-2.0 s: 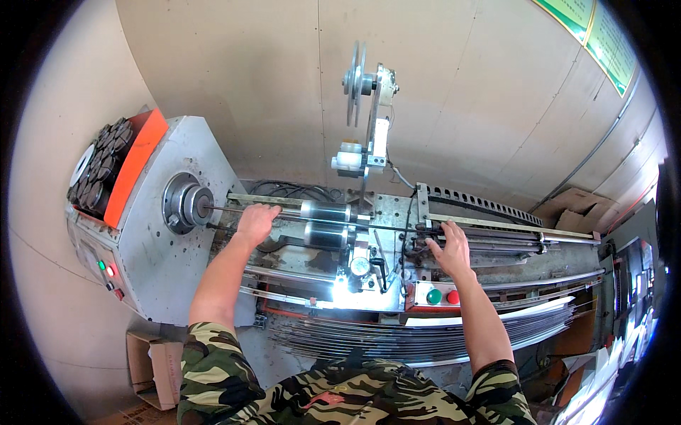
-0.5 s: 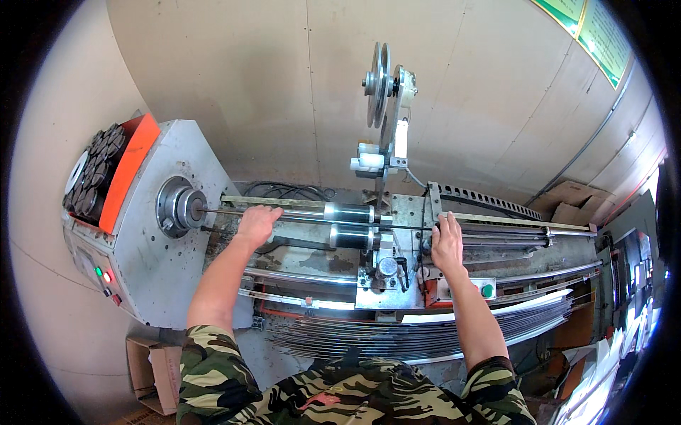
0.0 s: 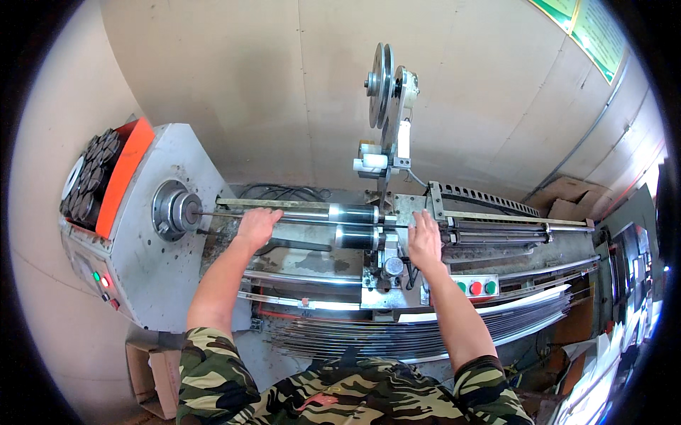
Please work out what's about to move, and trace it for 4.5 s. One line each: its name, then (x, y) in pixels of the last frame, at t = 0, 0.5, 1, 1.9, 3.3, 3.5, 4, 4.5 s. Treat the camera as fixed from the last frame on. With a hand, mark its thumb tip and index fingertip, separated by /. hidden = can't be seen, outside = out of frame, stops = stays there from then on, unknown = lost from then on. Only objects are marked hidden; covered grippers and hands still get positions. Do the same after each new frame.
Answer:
thin dark metal rod: (356, 224) (356, 224) (357, 224) (362, 224) (348, 229) (342, 228) (335, 225) (343, 226)
left hand: (269, 222)/(278, 215) (271, 222)/(280, 215) (278, 223)/(286, 218) (309, 226)/(317, 221) (356, 230)/(360, 226) (361, 229)/(365, 225) (364, 230)/(367, 226) (358, 230)/(363, 226)
right hand: (411, 226)/(416, 213) (397, 226)/(402, 216) (404, 227)/(409, 216) (410, 227)/(416, 215) (425, 229)/(430, 217) stops

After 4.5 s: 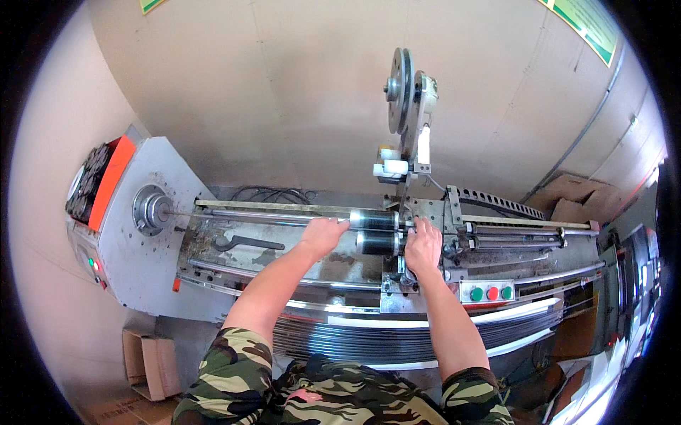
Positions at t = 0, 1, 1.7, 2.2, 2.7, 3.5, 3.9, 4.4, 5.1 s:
thin dark metal rod: (319, 226) (311, 227) (310, 227) (313, 227) (310, 228) (310, 235) (306, 231) stops
left hand: (336, 231)/(342, 228) (335, 233)/(340, 231) (335, 233)/(340, 230) (330, 234)/(335, 230) (335, 234)/(337, 231) (351, 242)/(352, 239) (349, 240)/(350, 237) (334, 236)/(337, 233) (331, 237)/(335, 233)

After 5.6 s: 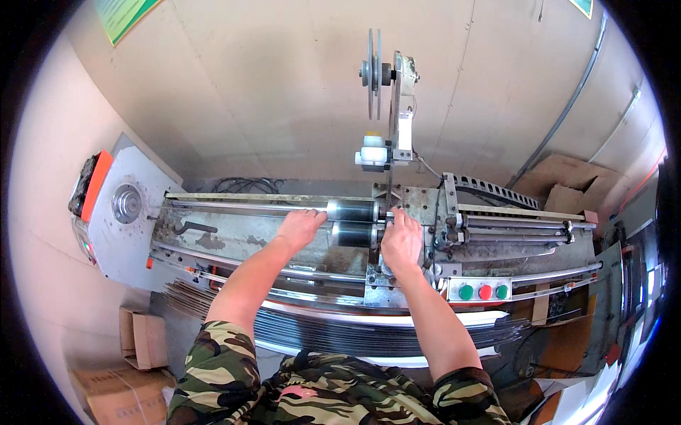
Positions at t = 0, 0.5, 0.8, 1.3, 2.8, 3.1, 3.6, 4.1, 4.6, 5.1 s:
thin dark metal rod: (270, 216) (267, 216) (266, 216) (263, 217) (226, 209) (219, 211) (232, 210) (242, 217) (252, 320) hidden
left hand: (313, 224)/(319, 219) (318, 225)/(322, 220) (321, 225)/(324, 221) (323, 225)/(328, 221) (228, 215)/(234, 210) (212, 214)/(219, 210) (185, 211)/(191, 209) (180, 211)/(185, 206) (219, 316)/(222, 312) (255, 313)/(258, 309)
right hand: (390, 225)/(396, 210) (394, 225)/(399, 211) (395, 225)/(400, 210) (400, 225)/(405, 210) (103, 298)/(91, 289) (106, 300)/(98, 293) (208, 297)/(201, 284) (230, 260)/(229, 234) (296, 333)/(300, 329) (336, 326)/(339, 321)

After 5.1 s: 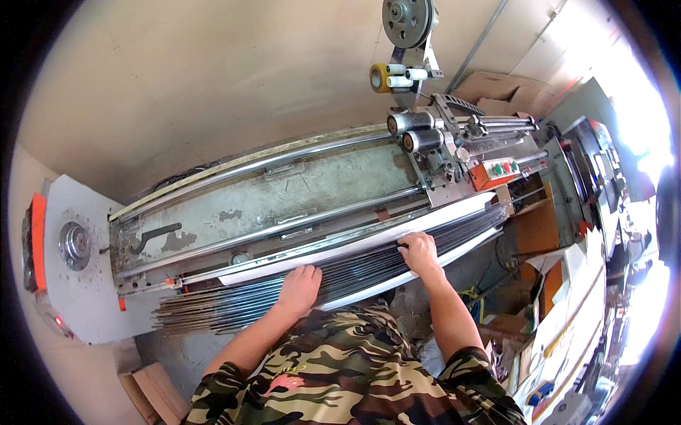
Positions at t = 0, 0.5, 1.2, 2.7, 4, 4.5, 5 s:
thin dark metal rod: hidden (369, 251) (474, 153) (467, 127) (463, 124) (469, 120) (465, 126)
left hand: (313, 283)/(314, 277) (297, 282)/(294, 280) (385, 112)/(360, 116) (416, 129)/(410, 124) (410, 134)/(408, 131) (407, 134)/(405, 128) (403, 133)/(402, 131)
right hand: (401, 250)/(401, 244) (387, 257)/(386, 249) (434, 165)/(438, 166) (447, 140)/(446, 140) (439, 130)/(440, 131) (440, 125)/(441, 122) (450, 133)/(458, 110)

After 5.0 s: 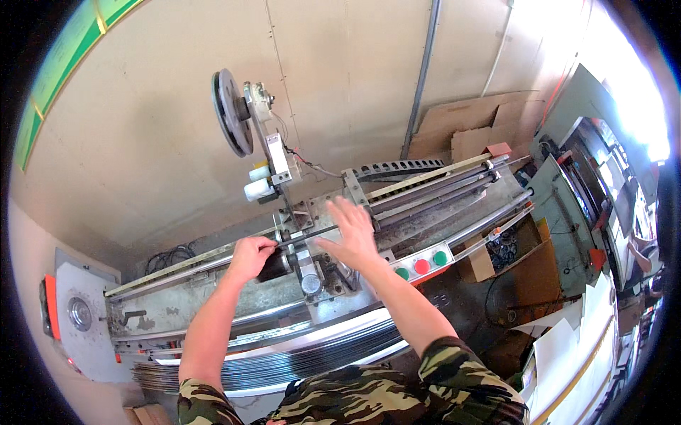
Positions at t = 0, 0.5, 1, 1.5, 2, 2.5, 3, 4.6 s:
thin dark metal rod: (367, 214) (356, 219) (338, 225) (317, 236) (315, 236) (361, 219) (377, 207) (350, 209)
left hand: (272, 250)/(274, 245) (280, 251)/(276, 241) (282, 252)/(277, 239) (282, 278)/(270, 254) (270, 267)/(267, 252) (289, 265)/(284, 246) (295, 260)/(290, 244) (229, 276)/(224, 266)
right hand: (325, 241)/(332, 208) (422, 244)/(432, 227) (328, 231)/(336, 227) (335, 237)/(337, 228) (332, 255)/(328, 234) (413, 296)/(408, 279) (427, 285)/(414, 266) (412, 209)/(411, 179)

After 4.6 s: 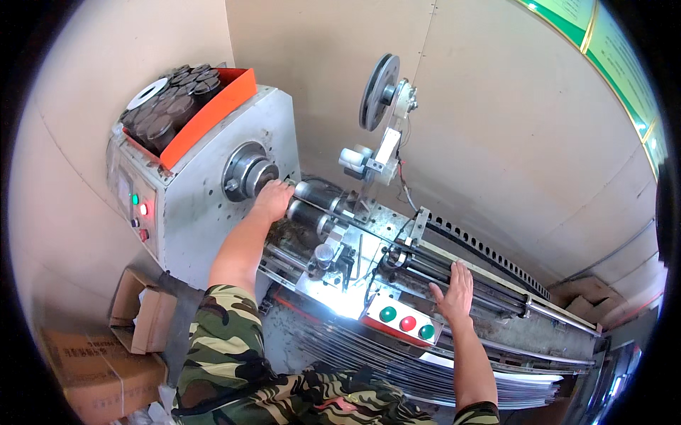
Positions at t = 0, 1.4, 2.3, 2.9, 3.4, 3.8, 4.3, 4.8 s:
thin dark metal rod: (396, 244) (392, 242) (380, 235) (377, 233) (375, 231) (372, 230) (368, 228) (364, 226)

